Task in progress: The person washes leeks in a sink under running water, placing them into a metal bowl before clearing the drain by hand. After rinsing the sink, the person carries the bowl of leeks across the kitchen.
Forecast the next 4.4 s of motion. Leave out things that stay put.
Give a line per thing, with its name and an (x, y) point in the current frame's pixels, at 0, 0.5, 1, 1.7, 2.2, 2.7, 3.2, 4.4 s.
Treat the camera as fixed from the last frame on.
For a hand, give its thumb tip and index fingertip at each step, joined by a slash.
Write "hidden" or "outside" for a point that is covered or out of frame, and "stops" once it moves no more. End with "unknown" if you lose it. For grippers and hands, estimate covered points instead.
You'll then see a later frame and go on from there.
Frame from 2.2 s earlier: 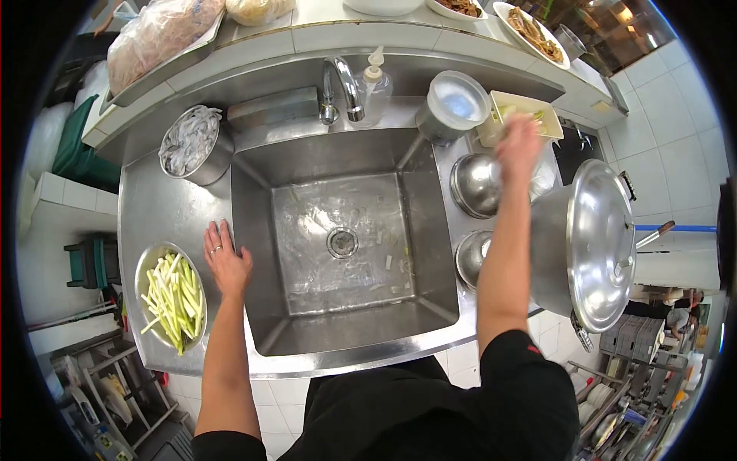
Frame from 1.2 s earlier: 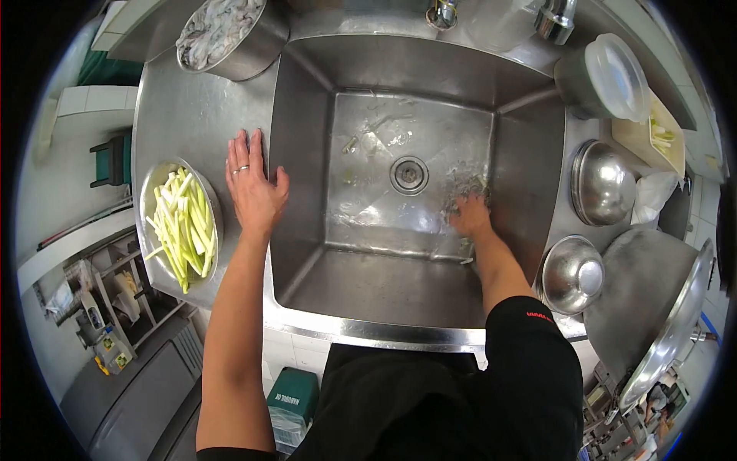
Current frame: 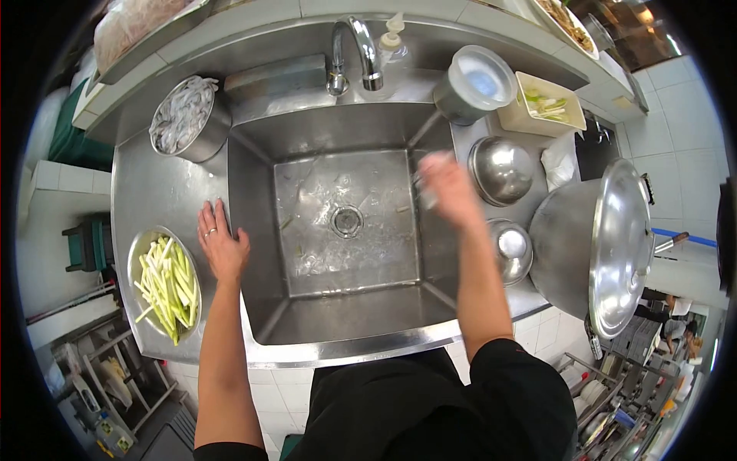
handful of leek scraps: hidden hidden hidden (313, 177) (299, 251) (329, 271) (544, 72) hidden
right hand: (429, 164)/(424, 170) (524, 85)/(526, 93) (376, 257)/(384, 248) (310, 182)/(306, 180) (292, 251)/(294, 254) (321, 263)/(320, 267) (556, 71)/(556, 69) (343, 223)/(340, 219)

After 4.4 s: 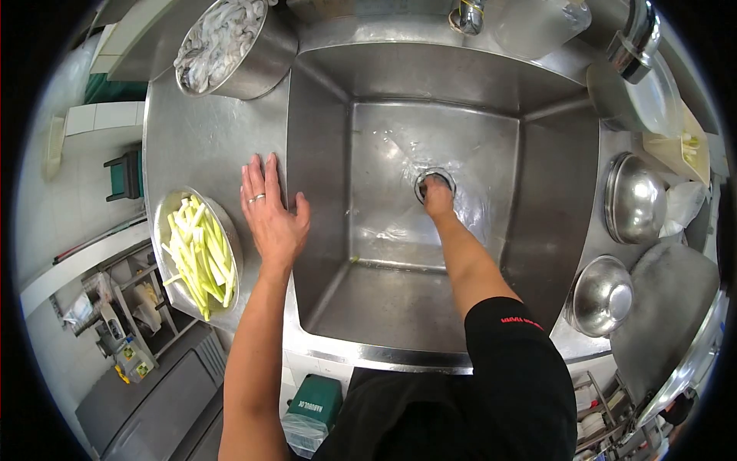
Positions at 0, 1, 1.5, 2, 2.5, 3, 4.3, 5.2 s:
right hand: (430, 190)/(426, 184) (432, 189)/(431, 183) (490, 213)/(494, 211) (378, 224)/(377, 232) unknown

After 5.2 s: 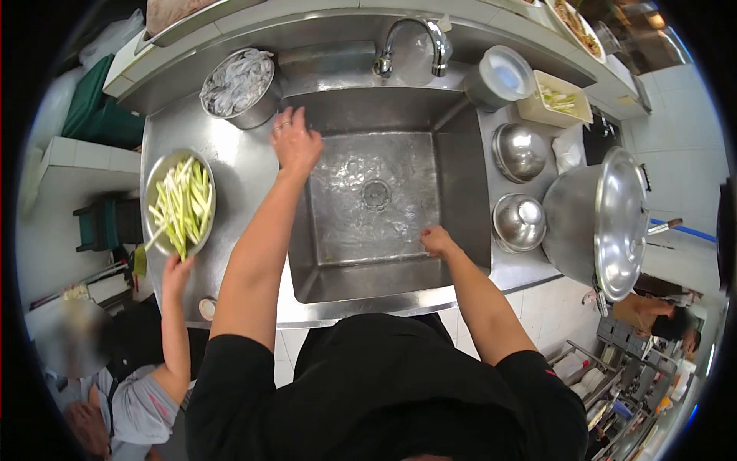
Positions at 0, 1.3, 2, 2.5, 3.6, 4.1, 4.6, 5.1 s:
left hand: (312, 131)/(301, 108) (287, 166)/(277, 131) (287, 165)/(278, 130) (288, 165)/(279, 130) (288, 168)/(276, 130) (292, 167)/(271, 135) (395, 76)/(387, 72) (412, 221)/(395, 202)
right hand: (420, 238)/(420, 236) (354, 147)/(354, 148) (373, 200)/(375, 195) (373, 197)/(372, 197) (560, 79)/(564, 77) (367, 110)/(366, 99) (438, 123)/(430, 118) (387, 247)/(375, 221)

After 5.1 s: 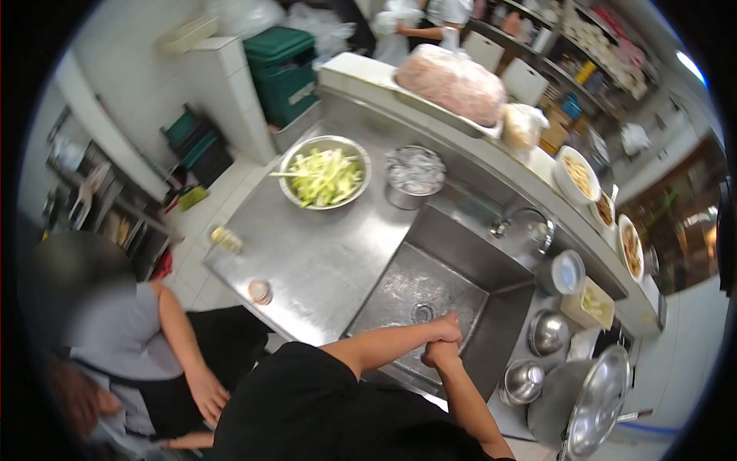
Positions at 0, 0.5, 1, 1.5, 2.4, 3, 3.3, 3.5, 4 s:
metal bowl of cut leeks: (325, 173) (325, 173) (325, 173) (326, 174) (487, 363) (472, 448) outside outside outside
left hand: (461, 340)/(453, 323) (463, 318)/(453, 324) (376, 241)/(375, 241) (329, 199)/(323, 197) (451, 393)/(456, 373) (442, 440)/(450, 429) (454, 459)/(465, 448) outside outside
right hand: (431, 348)/(435, 327) (462, 352)/(457, 329) (453, 407)/(460, 394) (455, 421)/(462, 412) (469, 456)/(480, 441) outside outside outside outside

